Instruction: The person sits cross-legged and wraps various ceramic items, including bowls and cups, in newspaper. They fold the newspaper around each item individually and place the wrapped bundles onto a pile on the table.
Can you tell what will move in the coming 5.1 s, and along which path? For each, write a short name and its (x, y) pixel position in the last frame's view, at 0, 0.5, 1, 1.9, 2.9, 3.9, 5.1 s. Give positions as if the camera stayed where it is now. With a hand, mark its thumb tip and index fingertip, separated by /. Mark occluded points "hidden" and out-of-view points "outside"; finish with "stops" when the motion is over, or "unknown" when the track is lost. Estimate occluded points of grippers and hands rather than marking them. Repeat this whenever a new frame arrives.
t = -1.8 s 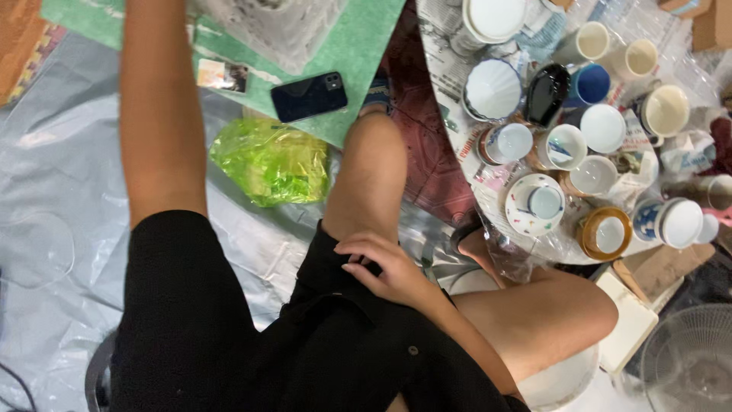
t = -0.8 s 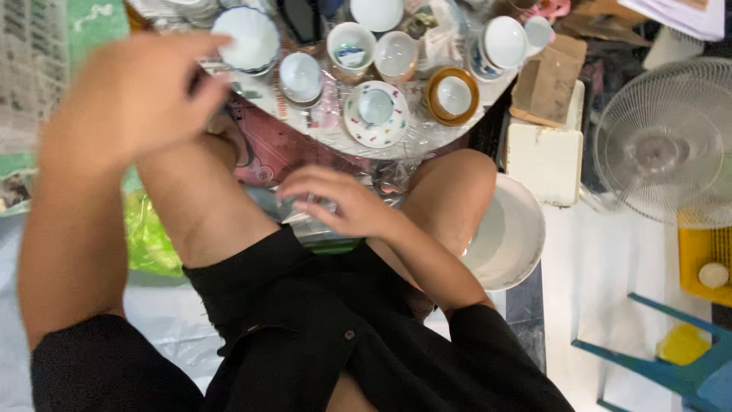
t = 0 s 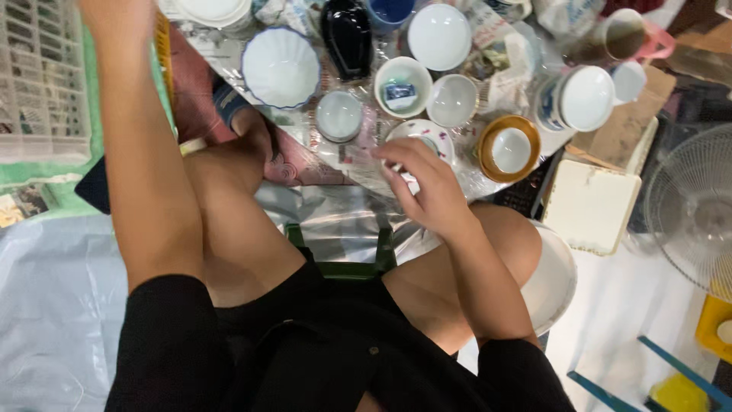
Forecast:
black-and-white newspaper sheet with colour photos: hidden hidden hidden (434, 159) (449, 143) (398, 174) (382, 170)
right hand: (385, 174)/(377, 154) (354, 193)/(338, 170) (352, 198)/(337, 176) (423, 173)/(447, 125) (416, 173)/(433, 142) (449, 167)/(432, 155) (444, 171)/(450, 159)

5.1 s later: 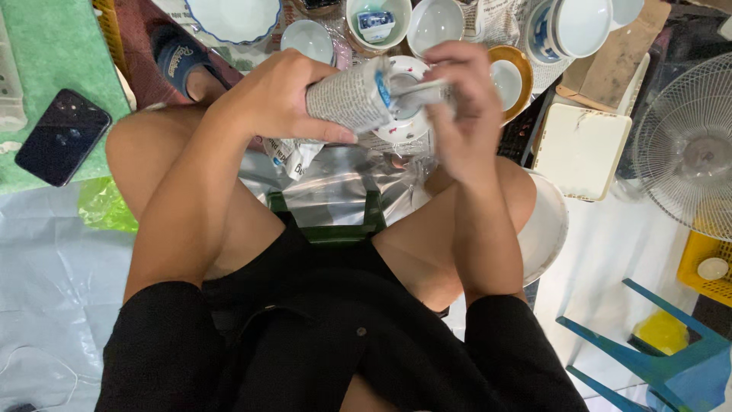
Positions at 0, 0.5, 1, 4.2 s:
black-and-white newspaper sheet with colour photos: (349, 101) (371, 90) (385, 107) (313, 82)
left hand: (345, 145)/(338, 100) (359, 136)/(345, 88) (346, 134)/(364, 123) unknown
right hand: (420, 96)/(427, 79) (384, 137)/(466, 64) (493, 87)/(475, 43) (446, 21)/outside

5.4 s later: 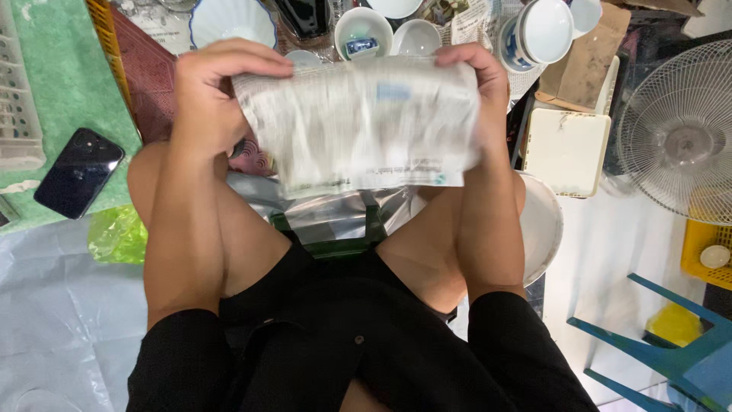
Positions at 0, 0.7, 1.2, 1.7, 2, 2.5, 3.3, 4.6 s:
black-and-white newspaper sheet with colour photos: (357, 124) (350, 117) (350, 152) (358, 140) (363, 117) (368, 138) (361, 110) (358, 105)
left hand: (284, 95)/(282, 80) (215, 79)/(246, 71) (357, 129)/(346, 112) (338, 127)/(324, 121) (338, 107)/(333, 100) (306, 98)/(317, 101) (324, 83)/(322, 58) (298, 97)/(326, 95)
right hand: (439, 76)/(443, 72) (416, 88)/(434, 55) (381, 119)/(388, 89) (425, 81)/(431, 82) (416, 102)/(458, 40) (389, 124)/(389, 110) (386, 104)/(423, 62) (396, 111)/(399, 106)

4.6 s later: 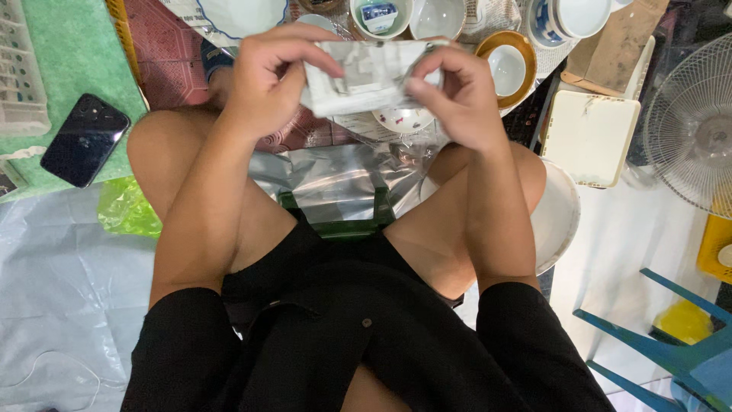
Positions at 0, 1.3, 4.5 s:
black-and-white newspaper sheet with colour photos: (368, 78) (361, 96) hidden
left hand: (304, 67)/(334, 65) (332, 82)/(357, 89) outside
right hand: (410, 85)/(413, 80) (370, 97)/(363, 63) (286, 184)/(255, 172)

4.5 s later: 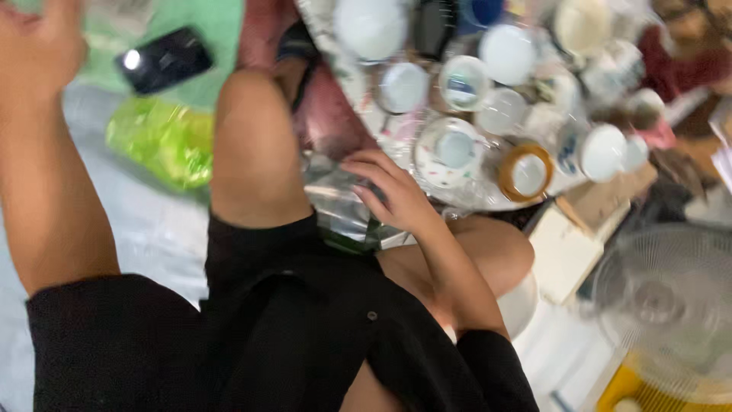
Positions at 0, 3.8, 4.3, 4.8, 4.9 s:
crumpled blue-printed newspaper sheet: hidden outside outside (500, 60) (477, 111)
right hand: (360, 190)/(347, 169) (409, 154)/(426, 130) (402, 161)/(417, 134) (487, 142)/(523, 103) (469, 135)/(492, 114)

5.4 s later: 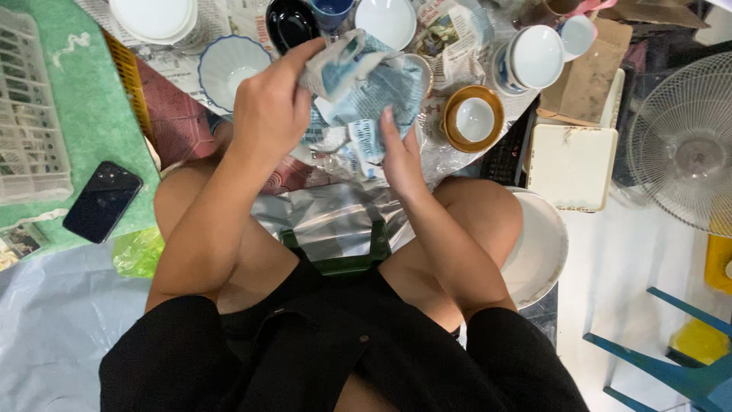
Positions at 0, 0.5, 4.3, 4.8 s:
crumpled blue-printed newspaper sheet: (364, 101) (348, 80) (323, 92) (242, 248)
left hand: (302, 81)/(311, 48) (285, 103)/(231, 29) (291, 55)/outside (176, 195)/(176, 188)
right hand: (388, 114)/(390, 95) (399, 112)/(392, 97) (418, 91)/(388, 93) (292, 304)/(283, 198)

